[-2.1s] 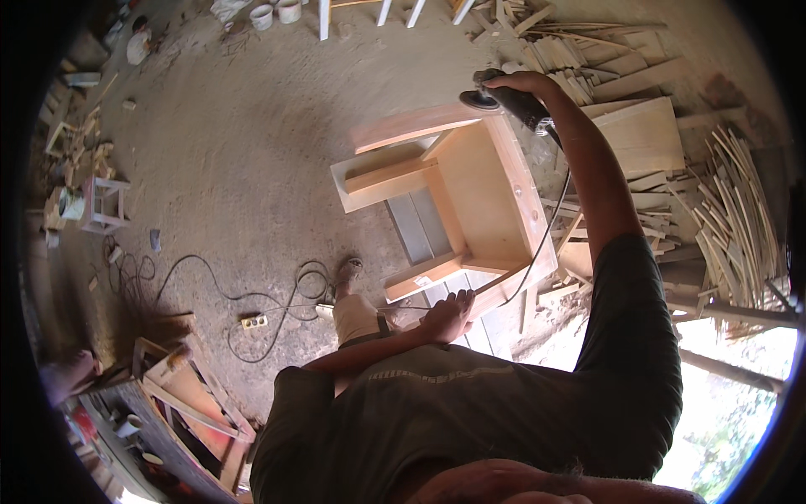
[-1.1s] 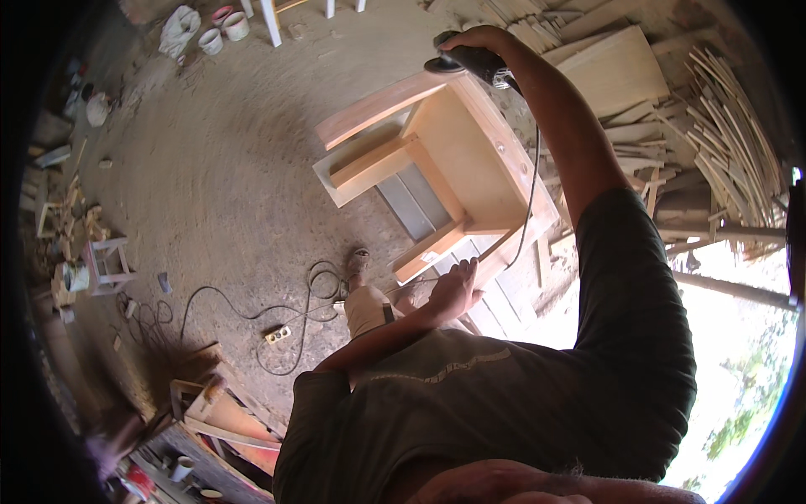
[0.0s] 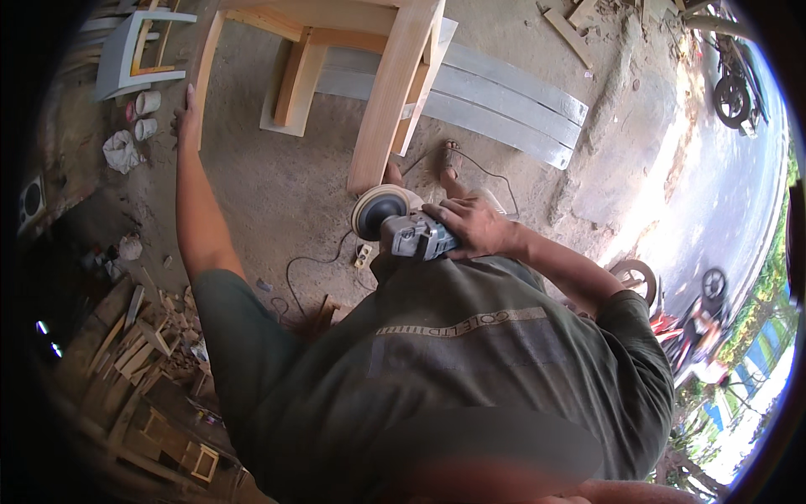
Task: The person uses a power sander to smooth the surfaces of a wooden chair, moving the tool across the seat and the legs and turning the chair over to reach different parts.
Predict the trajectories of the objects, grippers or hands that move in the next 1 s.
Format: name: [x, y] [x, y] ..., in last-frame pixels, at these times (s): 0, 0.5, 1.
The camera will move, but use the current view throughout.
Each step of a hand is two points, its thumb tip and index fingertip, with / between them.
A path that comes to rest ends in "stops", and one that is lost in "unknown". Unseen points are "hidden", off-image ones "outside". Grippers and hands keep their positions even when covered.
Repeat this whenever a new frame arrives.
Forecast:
corded power disc sander: [418, 234] [474, 77] [518, 83]
left hand: [191, 88]/[178, 110] [190, 92]/[180, 112] [198, 77]/[188, 91]
right hand: [449, 250]/[429, 202] [475, 105]/[480, 67] [507, 91]/[515, 72]

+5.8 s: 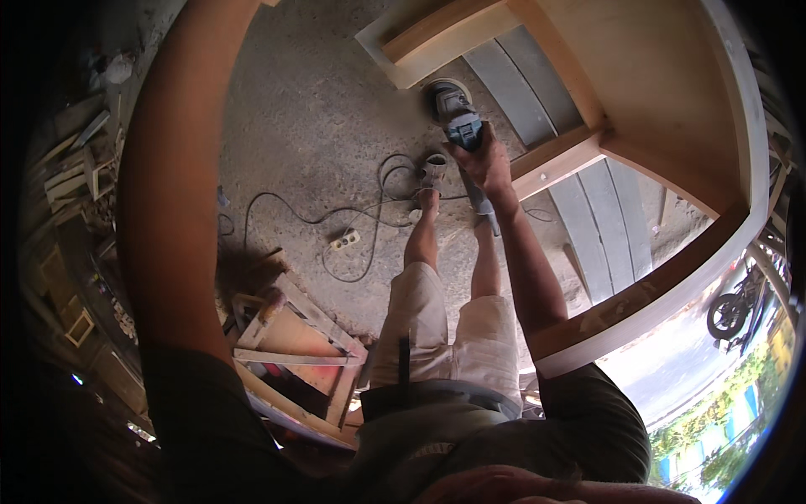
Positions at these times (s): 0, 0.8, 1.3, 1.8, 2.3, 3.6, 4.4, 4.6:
corded power disc sander: [463, 131] [470, 53] [500, 34] [516, 36] [414, 74] [430, 58] [482, 22] [416, 42]
unpainted wooden chair: [623, 107] outside outside outside outside outside [612, 17] [634, 25]
right hand: [447, 147]/[477, 133] [444, 45]/[479, 35] [474, 18]/[507, 11] [495, 28]/[527, 20] [405, 94]/[427, 69] [416, 75]/[441, 50] [461, 28]/[494, 22] [405, 64]/[432, 48]

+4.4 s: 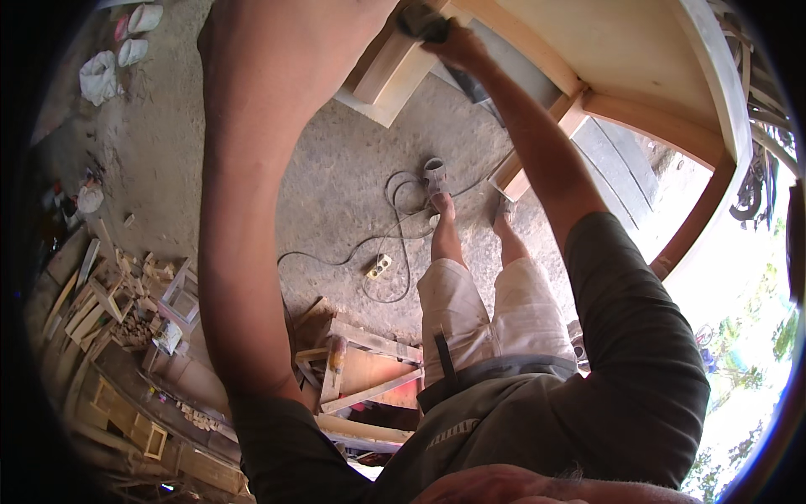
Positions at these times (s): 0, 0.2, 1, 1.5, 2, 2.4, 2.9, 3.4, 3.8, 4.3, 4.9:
corded power disc sander: [436, 33] [383, 77] [545, 270] [713, 423] [715, 367] [717, 337] [727, 309] [735, 285] [742, 267] [743, 281] [722, 321]
unpainted wooden chair: [611, 69] [604, 62] [536, 25] [548, 36] [609, 48] outside [536, 2] [538, 28] [551, 38] [571, 40] [571, 40]
small tan plywood board: [393, 91] [393, 91] [393, 91] [393, 91] [393, 91] [393, 91] [393, 91] [393, 91] [393, 91] [393, 91] [389, 37]
right hand: [420, 48]/[446, 26] [382, 103]/[399, 77] [509, 322]/[555, 243] [718, 425]/[716, 410] [728, 367]/[719, 357] [729, 332]/[721, 327] [738, 305]/[730, 298] [742, 281]/[736, 272] [745, 267]/[744, 250] [747, 281]/[747, 263] [738, 307]/[723, 307]

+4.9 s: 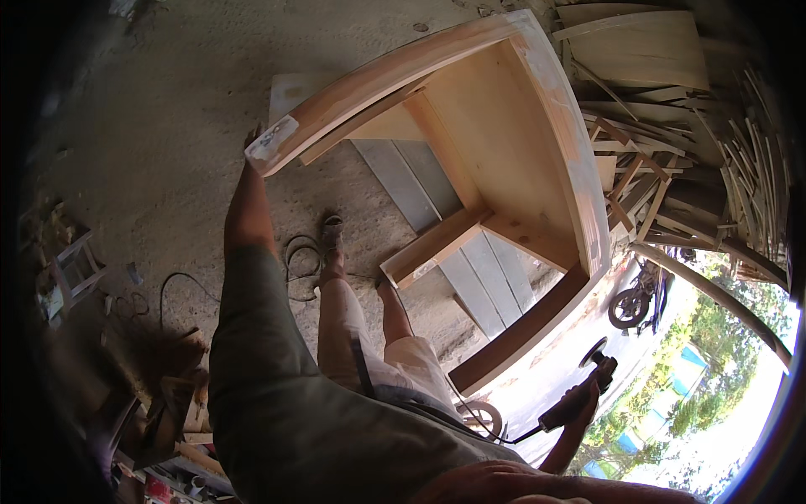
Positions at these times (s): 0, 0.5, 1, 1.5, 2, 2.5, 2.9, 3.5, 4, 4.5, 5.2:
corded power disc sander: [582, 393] [591, 375] [604, 338] [485, 402] [557, 344] [595, 315] [595, 306] [603, 224] [577, 95] [593, 139] [603, 282]
unpainted wooden chair: [485, 157] [485, 157] [485, 157] [460, 161] [462, 154] [464, 146] [462, 137] [465, 145] [466, 144] [473, 152] [472, 149]
small tan plywood board: [346, 116] [347, 156] [347, 148] stops
left hand: [269, 133]/[263, 134] [299, 183]/[299, 179] [261, 194]/[248, 180] [300, 78]/[252, 28] unknown
right hand: [597, 381]/[583, 383] [607, 361]/[594, 361] [589, 354]/[601, 332] [491, 411]/[517, 382] [545, 370]/[563, 336] [585, 329]/[597, 301] [586, 321]/[596, 296] [604, 214]/[607, 204] [566, 56]/[567, 55] [582, 119]/[574, 103] [596, 288]/[604, 270]

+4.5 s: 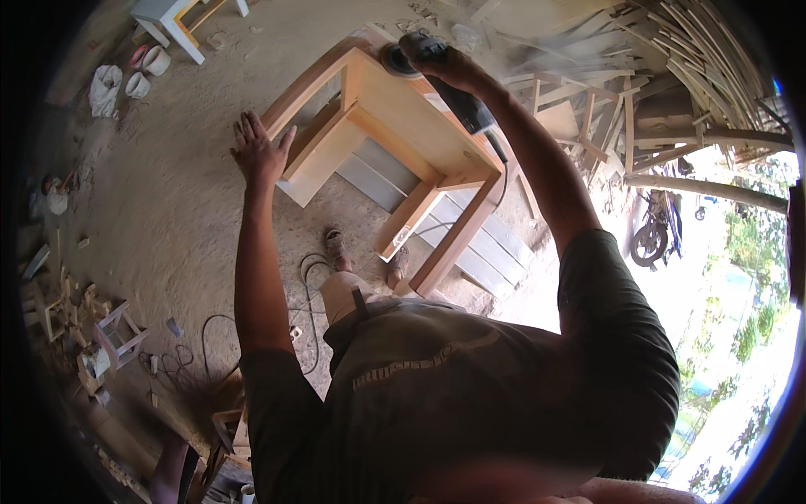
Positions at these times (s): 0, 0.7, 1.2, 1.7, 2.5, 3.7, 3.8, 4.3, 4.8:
corded power disc sander: [443, 76] [529, 180] [449, 89] [400, 47] [526, 187] [476, 123] [492, 148] [433, 75] [334, 85]
left hand: [292, 130]/[247, 112] [291, 128]/[245, 110] [297, 128]/[250, 110] [298, 126]/[252, 109] [290, 127]/[246, 109] [460, 256]/[441, 243] [460, 252]/[442, 240] [463, 252]/[442, 244] [469, 258]/[447, 232]
right hand: [416, 68]/[426, 62] [518, 183]/[532, 173] [426, 80]/[436, 73] [367, 41]/[385, 36] [514, 193]/[522, 174] [455, 120]/[466, 103] [477, 152]/[493, 130] [409, 68]/[418, 54] [305, 89]/[318, 73]

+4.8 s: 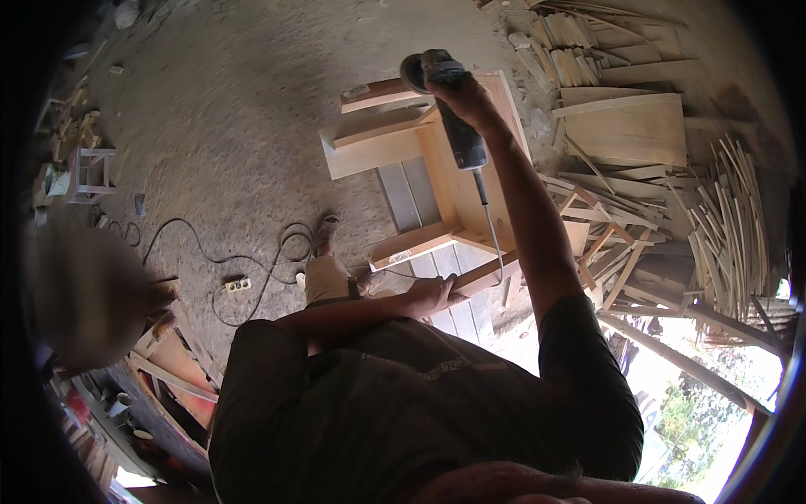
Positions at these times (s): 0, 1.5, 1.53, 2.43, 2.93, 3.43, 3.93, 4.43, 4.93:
corded power disc sander: [451, 101] [400, 71] [395, 71] [484, 109] [385, 132] [463, 125] [510, 126] [528, 218] [523, 300]
unpainted wooden chair: [453, 183] [464, 177] [465, 178] [453, 178] [469, 173] [478, 171] [461, 171] [470, 161] [458, 177]
left hand: [459, 307]/[454, 275] [466, 303]/[456, 276] [465, 303]/[456, 276] [461, 301]/[447, 283] [457, 298]/[447, 278] [452, 301]/[448, 283] [436, 296]/[455, 288] [443, 293]/[437, 277] [395, 69]/[368, 56]
right hand: [430, 87]/[442, 81] [354, 68]/[379, 69] [349, 70]/[375, 70] [468, 92]/[476, 88] [369, 152]/[403, 126] [450, 119]/[472, 120] [496, 101]/[508, 109] [519, 212]/[533, 211] [511, 303]/[526, 293]

